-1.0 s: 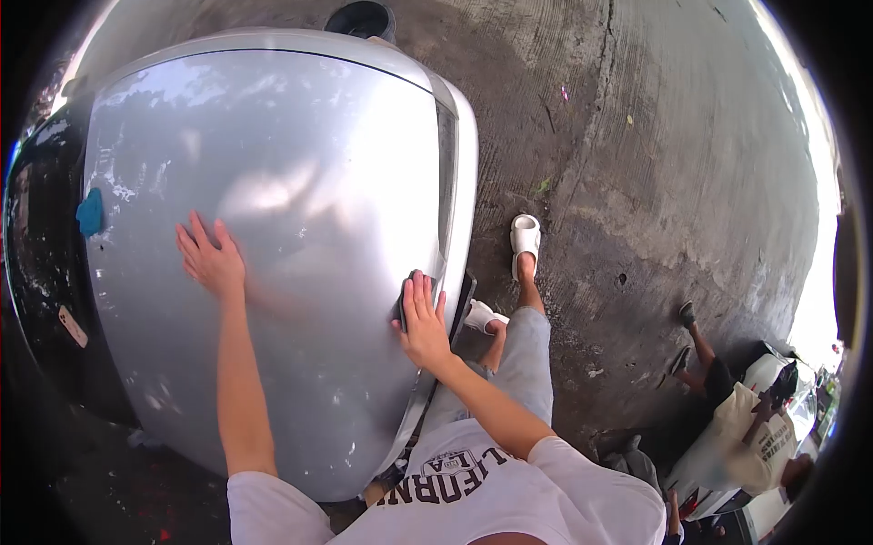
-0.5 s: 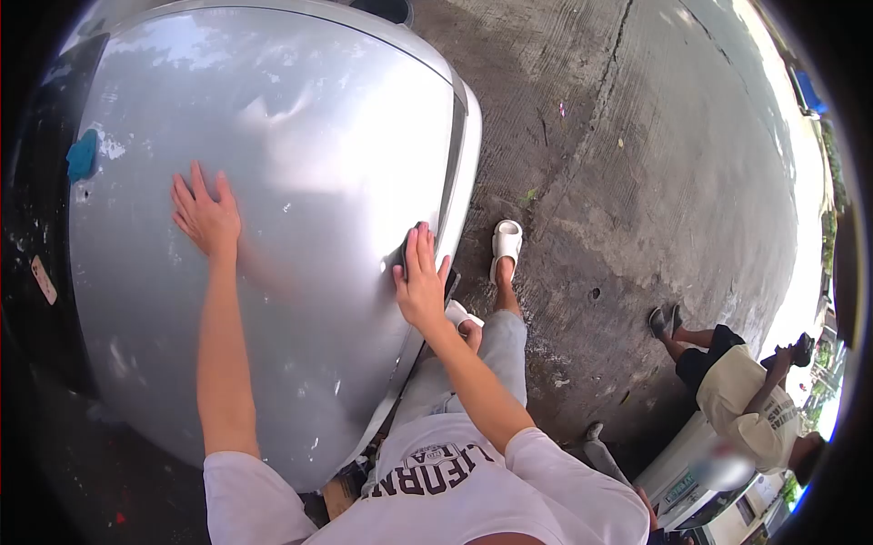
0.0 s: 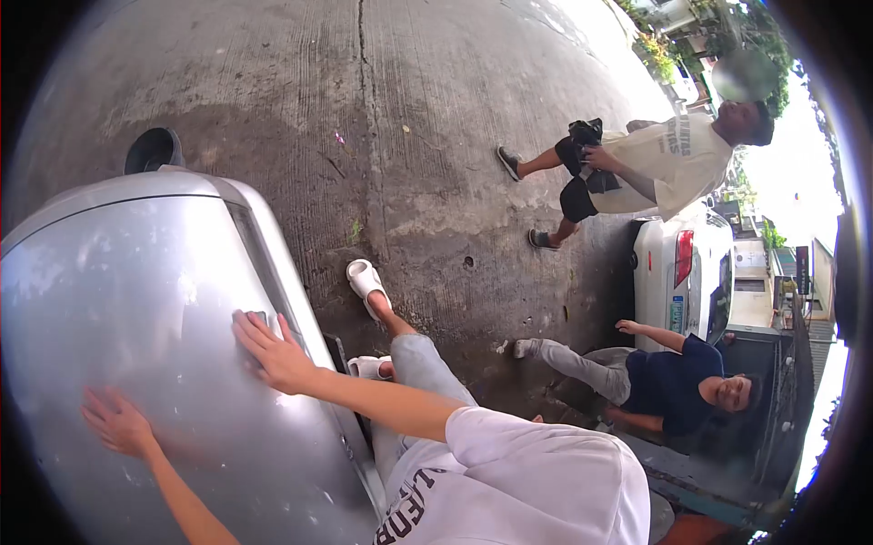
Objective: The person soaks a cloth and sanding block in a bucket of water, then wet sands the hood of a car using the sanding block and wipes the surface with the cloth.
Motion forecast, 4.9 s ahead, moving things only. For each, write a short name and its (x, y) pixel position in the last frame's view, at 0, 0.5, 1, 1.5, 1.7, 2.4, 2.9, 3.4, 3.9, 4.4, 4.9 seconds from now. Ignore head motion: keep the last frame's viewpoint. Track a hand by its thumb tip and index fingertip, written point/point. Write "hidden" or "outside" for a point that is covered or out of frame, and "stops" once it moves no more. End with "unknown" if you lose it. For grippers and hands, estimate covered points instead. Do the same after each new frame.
dark sanding block: (254, 337) (245, 356) (259, 356) (244, 284) (224, 232) (244, 329) (256, 369) (235, 416) (174, 448) (77, 482) hidden
left hand: (105, 389)/(84, 388) (105, 387)/(83, 386) (106, 384)/(82, 385) (106, 383)/(82, 382) (103, 383)/(81, 381) (107, 384)/(83, 384) (127, 386)/(101, 382) (147, 544)/outside outside outside outside
right hand: (249, 369)/(237, 324) (243, 387)/(225, 339) (254, 378)/(242, 334) (236, 310)/(235, 264) (211, 258)/(217, 216) (248, 362)/(226, 318) (264, 401)/(236, 364) (262, 437)/(217, 426) (207, 462)/(161, 456) (95, 496)/(72, 485) unknown

